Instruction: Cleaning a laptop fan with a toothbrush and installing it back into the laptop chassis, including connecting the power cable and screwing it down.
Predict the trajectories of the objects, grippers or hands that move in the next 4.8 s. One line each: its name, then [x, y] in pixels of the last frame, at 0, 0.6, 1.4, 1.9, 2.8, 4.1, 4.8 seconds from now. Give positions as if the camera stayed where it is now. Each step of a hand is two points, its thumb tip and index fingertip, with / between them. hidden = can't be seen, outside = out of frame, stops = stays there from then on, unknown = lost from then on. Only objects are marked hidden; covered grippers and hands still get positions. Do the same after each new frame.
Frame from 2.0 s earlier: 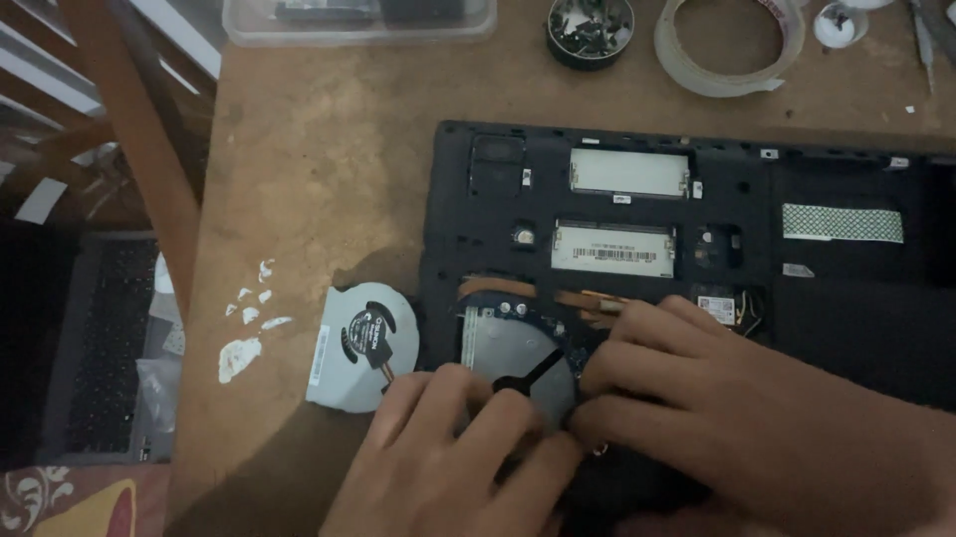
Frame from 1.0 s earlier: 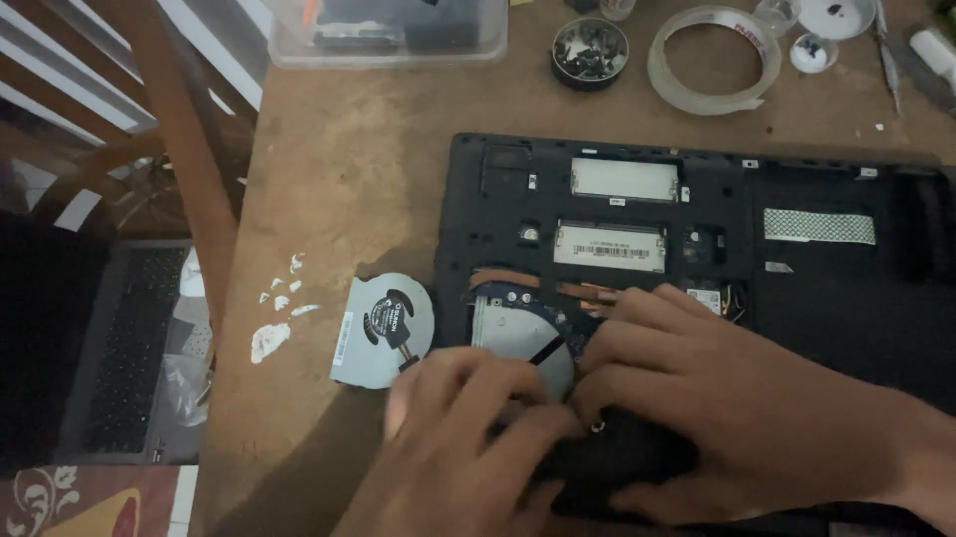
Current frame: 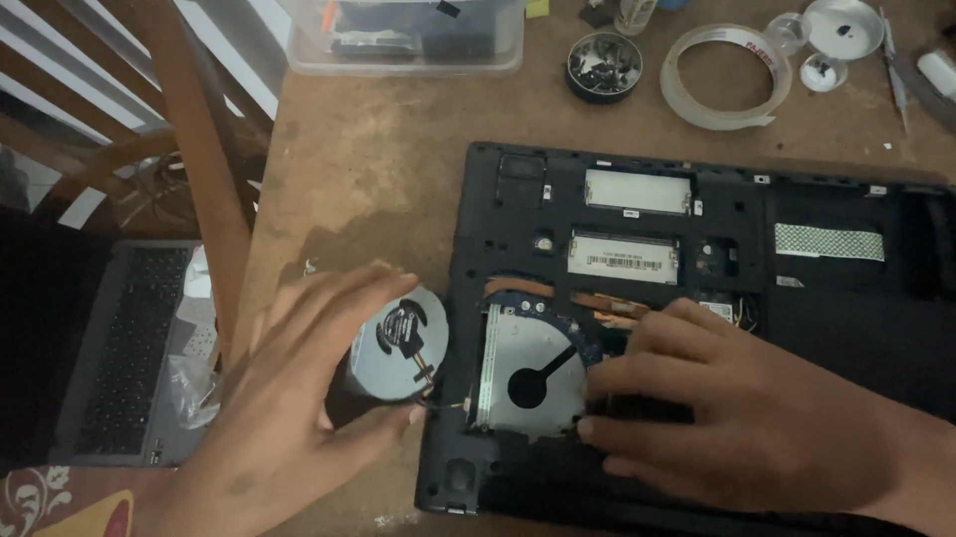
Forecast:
silver laptop cooling fan: [393, 342] [454, 354] [516, 343] [577, 369] [544, 375] [529, 376] [527, 378]
left hand: [414, 409]/[415, 281] [481, 448]/[466, 280] [560, 418]/[520, 247] [560, 392]/[551, 282] [505, 363]/[521, 289] [491, 379]/[493, 306] [469, 402]/[528, 327]
right hand: [607, 468]/[583, 441] [611, 488]/[572, 439] [632, 425]/[588, 372] [638, 368]/[615, 296] [592, 444]/[564, 316] [580, 409]/[537, 331] [633, 392]/[587, 327]

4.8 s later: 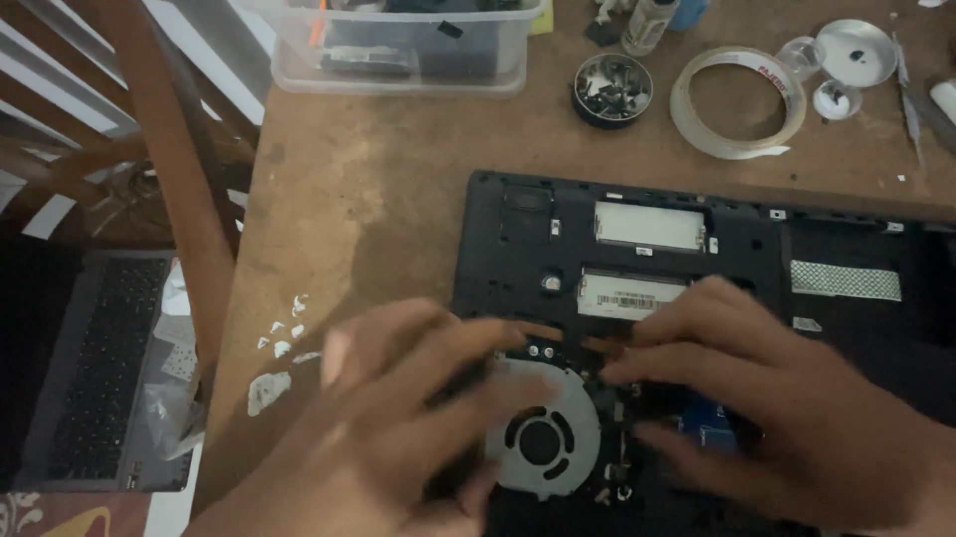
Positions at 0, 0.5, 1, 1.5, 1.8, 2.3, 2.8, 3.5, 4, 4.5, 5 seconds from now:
silver laptop cooling fan: [538, 428] [564, 432] [566, 452] [568, 452] [565, 456] [574, 470] [587, 474] [580, 481] [583, 481] hidden hidden
left hand: [479, 465]/[546, 389] [560, 458]/[585, 422] [613, 442]/[611, 398] [626, 414]/[615, 406] [628, 404]/[617, 403] [633, 420]/[611, 405] [648, 378]/[633, 381] [621, 381]/[616, 395] [612, 381]/[602, 398] [592, 401]/[609, 398] [588, 425]/[595, 439]
right hand: [650, 446]/[602, 376] [642, 434]/[617, 413] [643, 430]/[618, 412] [673, 467]/[628, 427] [677, 464]/[625, 424] [671, 455]/[630, 421] [676, 454]/[643, 421] [683, 450]/[638, 424] [683, 453]/[653, 430] [777, 448]/[728, 402] [896, 395]/[864, 353]

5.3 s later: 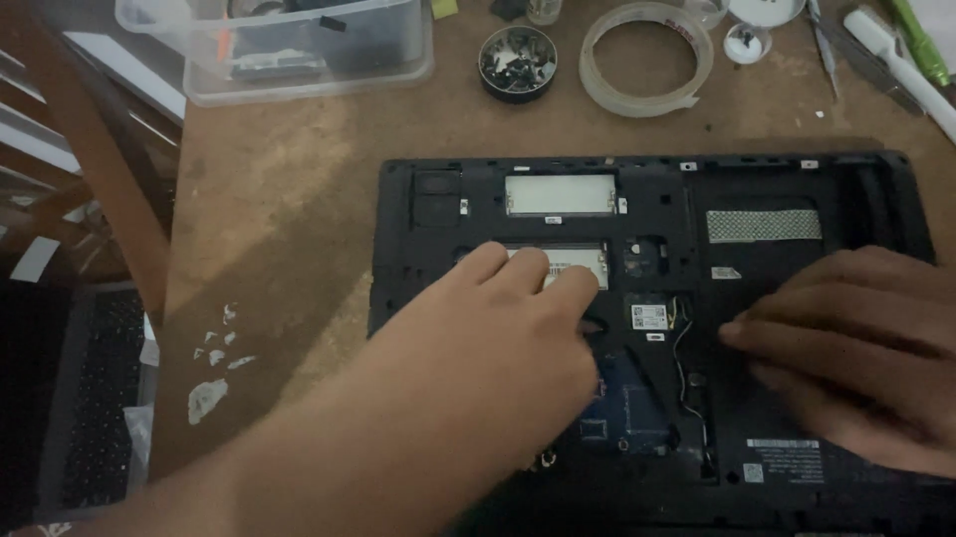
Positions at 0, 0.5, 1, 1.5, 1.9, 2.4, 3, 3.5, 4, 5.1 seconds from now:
silver laptop cooling fan: hidden hidden hidden hidden [489, 443] [458, 426] [453, 441] [454, 438] [462, 434] [456, 377]
left hand: [519, 378]/[522, 403] [483, 390]/[505, 408] [539, 371]/[533, 378] [553, 337]/[529, 382] [546, 386]/[549, 346] [521, 360]/[518, 364] [521, 365]/[508, 370] [531, 379]/[519, 376] [535, 382]/[532, 374] [531, 365]/[523, 336]
right hand: [766, 383]/[720, 335] [770, 383]/[728, 325] [769, 380]/[730, 321] [726, 390]/[698, 338] [616, 454]/[560, 401] [612, 450]/[546, 392] [602, 436]/[542, 386] [631, 443]/[567, 396] [652, 460]/[590, 402] [940, 143]/[940, 97]

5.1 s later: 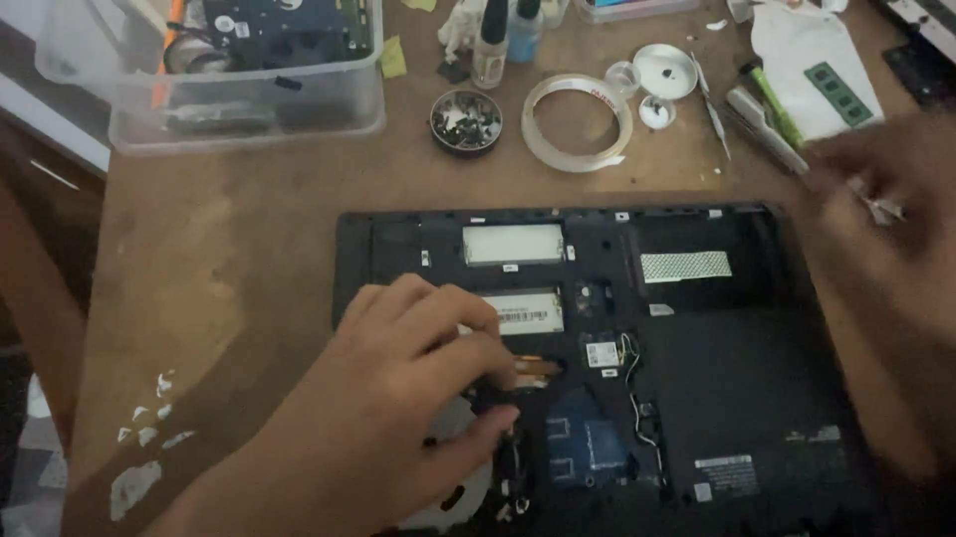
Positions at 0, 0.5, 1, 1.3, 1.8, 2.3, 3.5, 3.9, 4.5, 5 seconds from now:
green precision screwdriver: [775, 107] [781, 85] [856, 11] [771, 36] [780, 36] [718, 67] [805, 373] [765, 379] [811, 387] outside
left hand: [507, 414]/[499, 387] [477, 313]/[467, 288] [454, 284]/[453, 267] [453, 290]/[454, 270] [451, 285]/[453, 266] [445, 282]/[446, 263] [728, 399]/[706, 392] [708, 389]/[705, 407] [684, 376]/[678, 393] [695, 374]/[692, 388]
right hand: [812, 202]/[807, 166] [786, 126]/[802, 110] [790, 32]/outside [728, 58]/[757, 36] [735, 55]/[760, 24] [715, 110]/[693, 97] [719, 362]/[752, 402] [725, 380]/[711, 383] [779, 393]/[737, 353] outside/[890, 345]

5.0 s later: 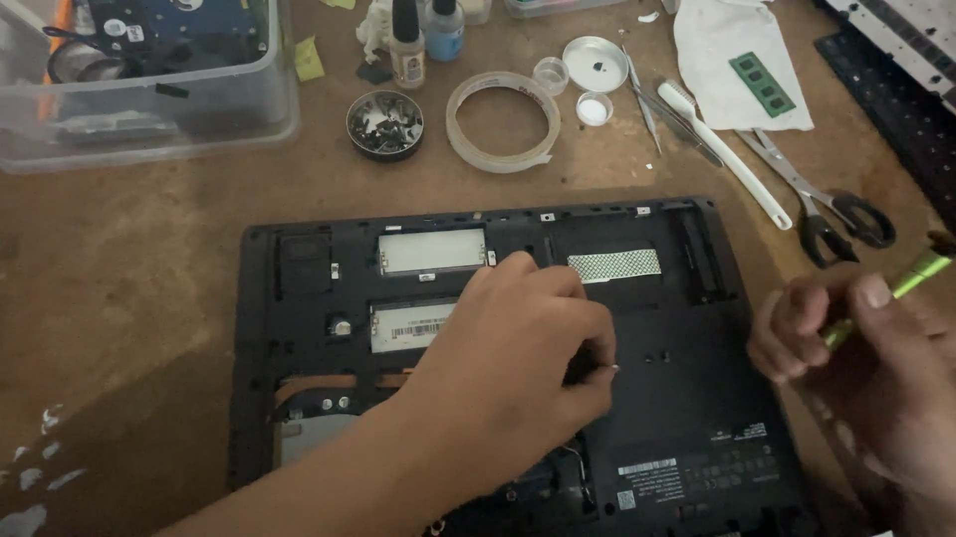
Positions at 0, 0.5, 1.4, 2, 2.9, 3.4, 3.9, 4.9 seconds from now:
green precision screwdriver: [890, 294] [749, 374] [785, 317] [722, 260] [558, 493] outside outside hidden
small silver washer: [615, 367] [641, 360] [606, 364] stops
tiny black screw: hidden [651, 363] [650, 361] [431, 374] outside outside outside hidden
left hand: [605, 371]/[604, 385] [632, 355]/[645, 363] [626, 387]/[635, 341] [417, 393]/[420, 366] outside/[309, 529] outside outside outside
right hand: [850, 289]/[792, 331] [642, 377]/[653, 370] [672, 358]/[675, 370] [661, 231]/[559, 290] [515, 492]/[465, 465] [304, 529]/outside outside/[237, 525] outside

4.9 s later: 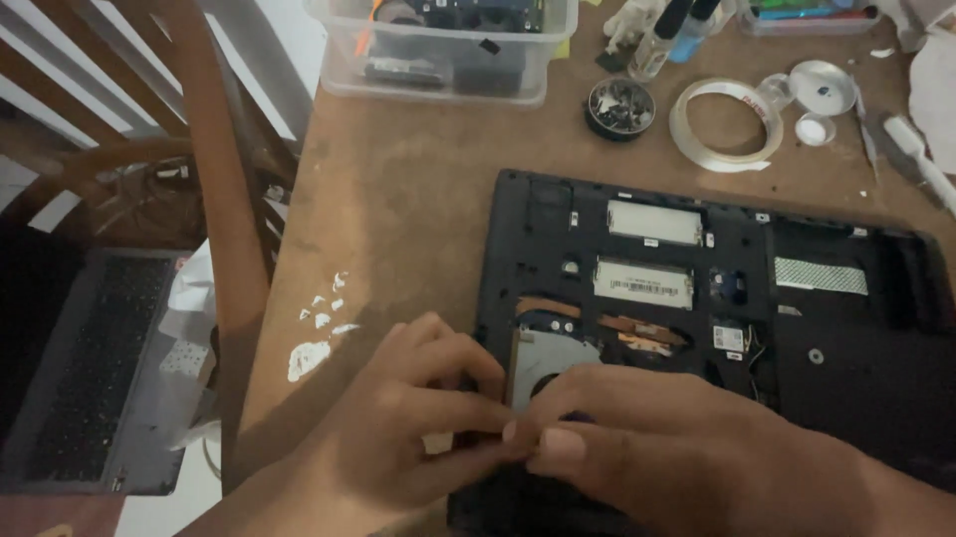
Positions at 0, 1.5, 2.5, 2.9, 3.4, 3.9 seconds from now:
green precision screwdriver: hidden [535, 467] [602, 369] [546, 395] [519, 393] [484, 404]
left hand: [524, 444]/[515, 440] [486, 523]/[504, 447] [496, 495]/[509, 418] [499, 507]/[458, 432] [486, 501]/[441, 434] [406, 440]/[451, 383]
right hand: [553, 454]/[518, 460] outside/[517, 471] [619, 464]/[596, 372] [539, 448]/[519, 452] [520, 472]/[524, 452] [535, 451]/[533, 453]

